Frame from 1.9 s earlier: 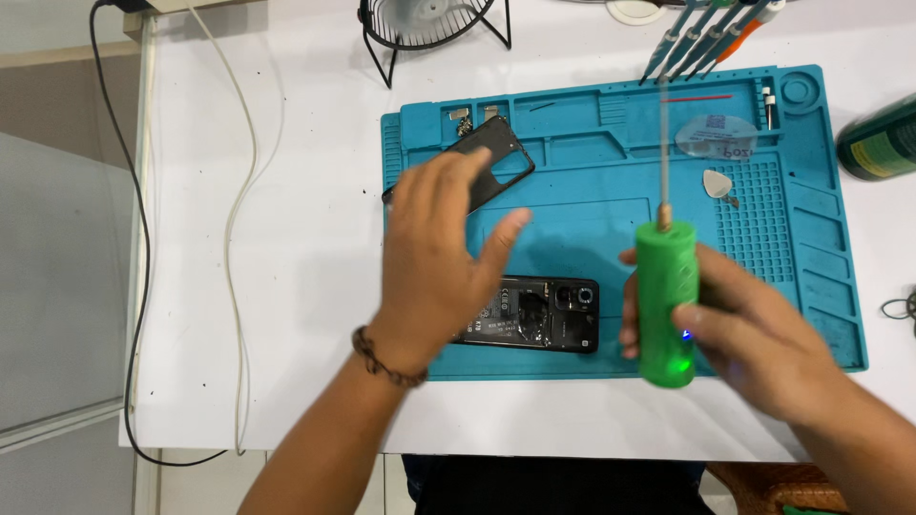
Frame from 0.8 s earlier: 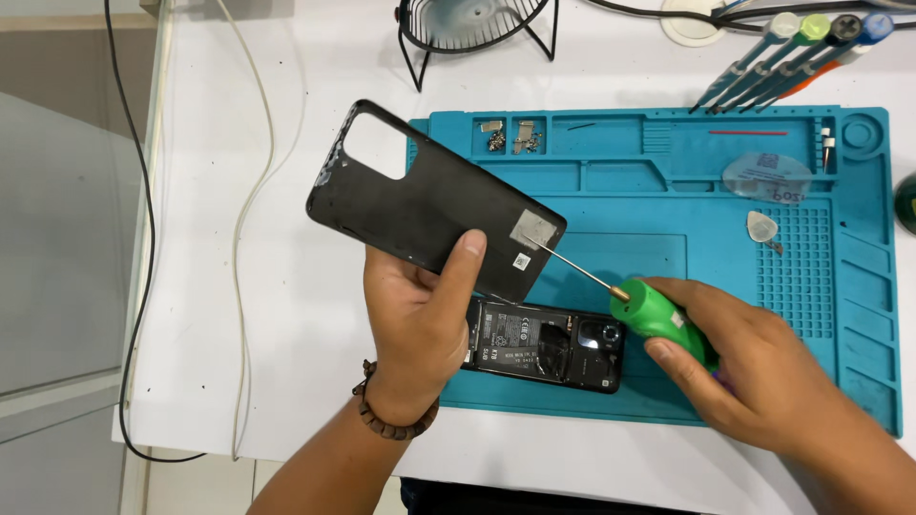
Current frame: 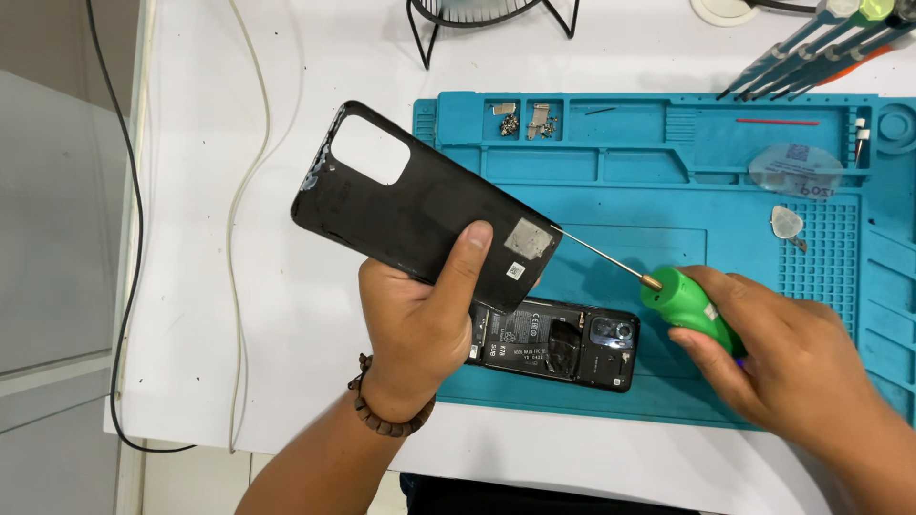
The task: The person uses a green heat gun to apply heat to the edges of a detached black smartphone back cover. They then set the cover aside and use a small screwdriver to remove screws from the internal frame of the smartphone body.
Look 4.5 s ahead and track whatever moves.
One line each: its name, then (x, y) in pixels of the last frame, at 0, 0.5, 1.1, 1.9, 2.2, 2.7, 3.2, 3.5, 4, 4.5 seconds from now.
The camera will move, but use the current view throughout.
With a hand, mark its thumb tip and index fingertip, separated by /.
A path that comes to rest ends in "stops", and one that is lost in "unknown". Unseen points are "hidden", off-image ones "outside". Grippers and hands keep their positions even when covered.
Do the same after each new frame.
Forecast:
black smartphone back cover: (426, 207) (437, 210) (450, 214) (466, 220) (474, 225) (484, 230) (500, 238) (514, 245) (533, 258) (512, 250)
green electric tool with thin metal rod: (690, 310) (683, 309) (680, 306) (675, 306) (675, 306) (676, 305) (674, 305) (675, 304) (676, 299) (710, 297)
left hand: (480, 229)/(488, 232) (487, 233)/(494, 238) (501, 240)/(508, 246) (513, 248)/(514, 270) (520, 252)/(528, 268) (527, 258)/(516, 300) (544, 267)/(522, 314) (557, 277)/(538, 319) (573, 289)/(549, 334) (555, 280)/(505, 339)
right hand: (681, 339)/(688, 274) (674, 337)/(684, 275) (669, 335)/(678, 274) (665, 333)/(676, 275) (665, 333)/(675, 275) (665, 332)/(675, 274) (665, 332)/(676, 274) (663, 332)/(676, 271) (665, 329)/(675, 270) (709, 319)/(693, 268)

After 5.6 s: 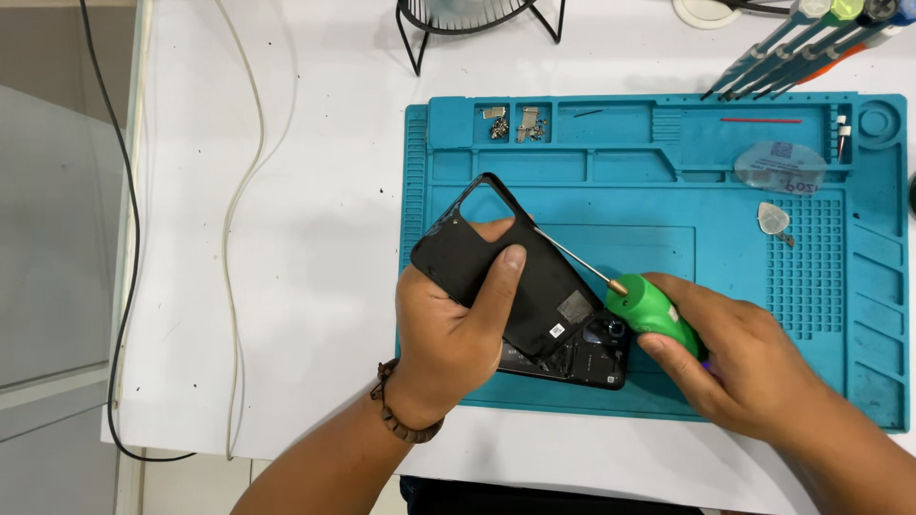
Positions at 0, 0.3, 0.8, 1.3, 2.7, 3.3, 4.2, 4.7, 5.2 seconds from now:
black smartphone back cover: (511, 272) (513, 275) (521, 282) (522, 285) (522, 289) (526, 290) (532, 297) (533, 302) (548, 378)
green electric tool with thin metal rod: (651, 313) (648, 313) (649, 310) (650, 307) (654, 305) (655, 303) (659, 299) (663, 297) (702, 295)
left hand: (513, 259)/(514, 232) (513, 262)/(517, 239) (521, 269)/(527, 245) (529, 271)/(534, 251) (534, 273)/(542, 259) (538, 278)/(544, 255) (546, 282)/(550, 261) (550, 284)/(557, 269) (580, 357)/(592, 339)
right hand: (647, 344)/(639, 284) (642, 343)/(640, 286) (642, 341)/(639, 283) (643, 338)/(640, 281) (648, 336)/(649, 276) (648, 335)/(647, 275) (652, 331)/(654, 270) (654, 329)/(653, 272) (666, 324)/(654, 258)

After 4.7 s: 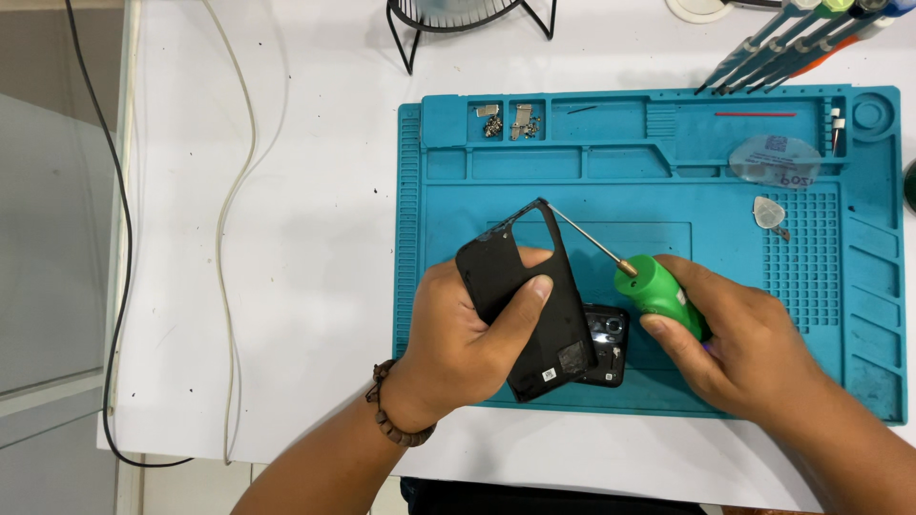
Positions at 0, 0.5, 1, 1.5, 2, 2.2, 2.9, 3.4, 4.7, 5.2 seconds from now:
black smartphone back cover: (527, 300) (543, 377) (590, 283) (375, 236) (378, 237) (377, 238) (382, 233) (386, 236) (403, 246) (398, 248)
green electric tool with thin metal rod: (658, 293) (697, 291) (775, 258) (655, 311) (650, 322) (648, 323) (649, 320) (649, 316) stops
left hand: (544, 283)/(551, 267) (575, 355)/(588, 337) (595, 345)/(610, 320) (423, 223)/(471, 218) (432, 226)/(470, 215) (429, 227)/(466, 219) (428, 220)/(467, 219) (433, 223)/(475, 228) (450, 235)/(493, 236) (446, 233)/(485, 231)
right hand: (650, 325)/(647, 268) (661, 320)/(649, 254) (725, 253)/(737, 216) (650, 337)/(630, 293) (648, 352)/(621, 295) (644, 355)/(620, 297) (644, 353)/(628, 292) (646, 348)/(631, 289) (650, 338)/(639, 280) (648, 340)/(639, 282)

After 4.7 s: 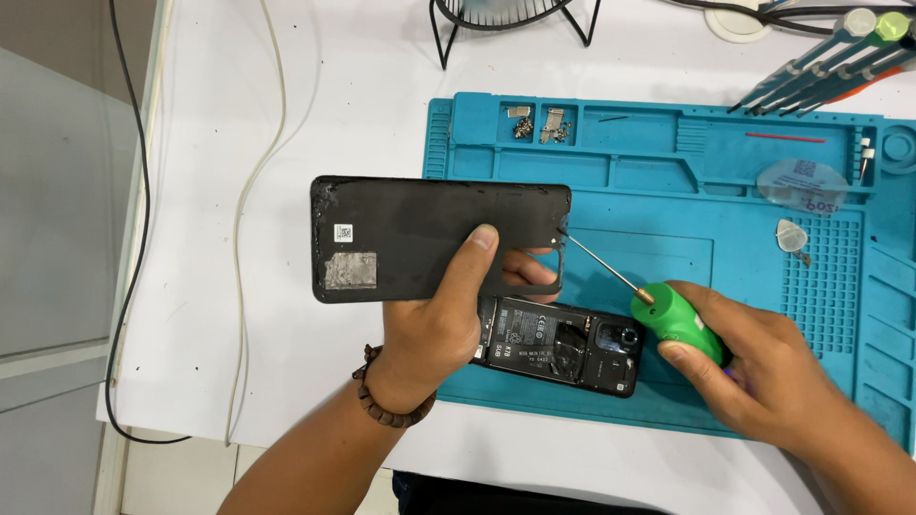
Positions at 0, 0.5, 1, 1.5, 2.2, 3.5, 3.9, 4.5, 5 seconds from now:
black smartphone back cover: (439, 239) (435, 240) (443, 244) (445, 243) (444, 233) (464, 233) (475, 240) (484, 242) (486, 241)
left hand: (489, 232)/(529, 237) (487, 229)/(523, 230) (493, 232)/(532, 240) (498, 236)/(537, 244) (500, 245)/(531, 257) (516, 266)/(527, 295) (524, 271)/(528, 307) (531, 276)/(534, 309) (531, 276)/(538, 300)

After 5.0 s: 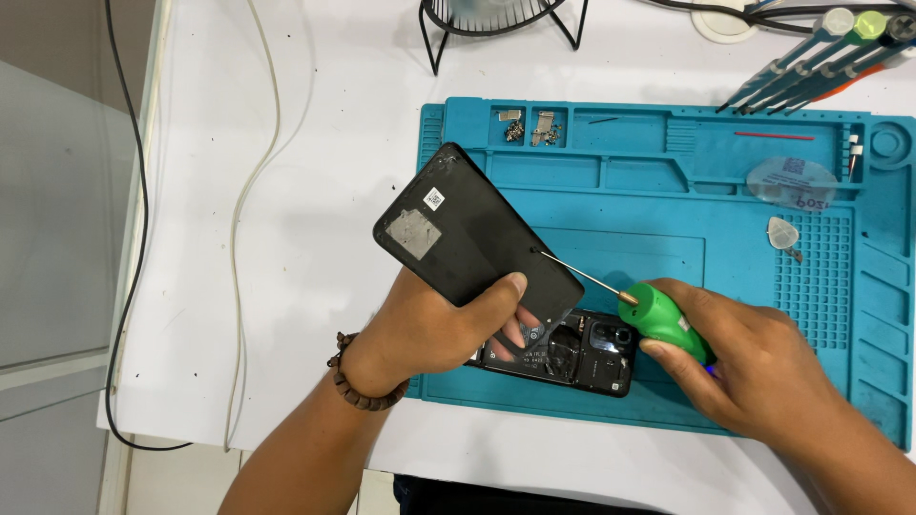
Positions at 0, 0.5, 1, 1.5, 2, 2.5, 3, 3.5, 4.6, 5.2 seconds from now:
black smartphone back cover: (477, 245) (482, 247) (496, 259) (482, 248) (502, 264) (516, 270) (528, 280) (536, 286) (552, 299) (556, 304)
left hand: (521, 278)/(529, 302) (524, 281)/(532, 311) (536, 290)/(539, 315) (526, 279)/(533, 305) (541, 294)/(547, 311) (554, 301)/(557, 326) (564, 311)/(567, 341) (569, 317)/(569, 348) (579, 336)/(584, 359) (586, 339)/(585, 362)

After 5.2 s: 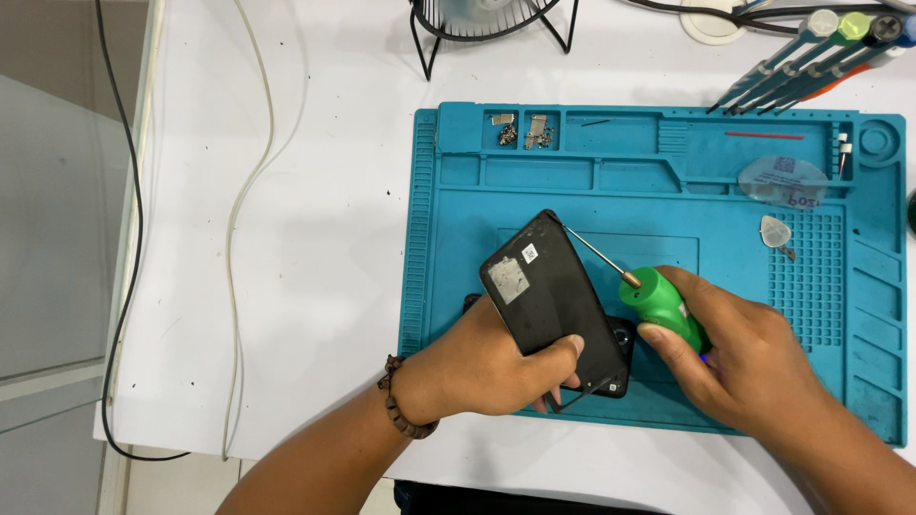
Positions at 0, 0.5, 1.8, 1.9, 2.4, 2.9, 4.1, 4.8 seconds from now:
black smartphone back cover: (551, 306) (552, 310) (562, 341) (548, 313) (404, 250) (400, 263) (407, 265) (415, 267)
green electric tool with thin metal rod: (660, 306) (661, 304) (722, 325) (681, 336) (645, 330) (644, 324) stops
left hand: (582, 341)/(581, 364) (577, 347)/(583, 365) (668, 381)/(684, 303) (619, 332)/(635, 335) (484, 251)/(515, 235) (486, 257)/(523, 248) (487, 259)/(535, 265) (495, 265)/(542, 274)
right hand: (649, 335)/(656, 275) (649, 335)/(657, 273) (664, 338)/(678, 310) (641, 366)/(646, 324) (640, 356)/(625, 293) (637, 355)/(633, 296) (634, 348)/(630, 292) (633, 346)/(636, 289)

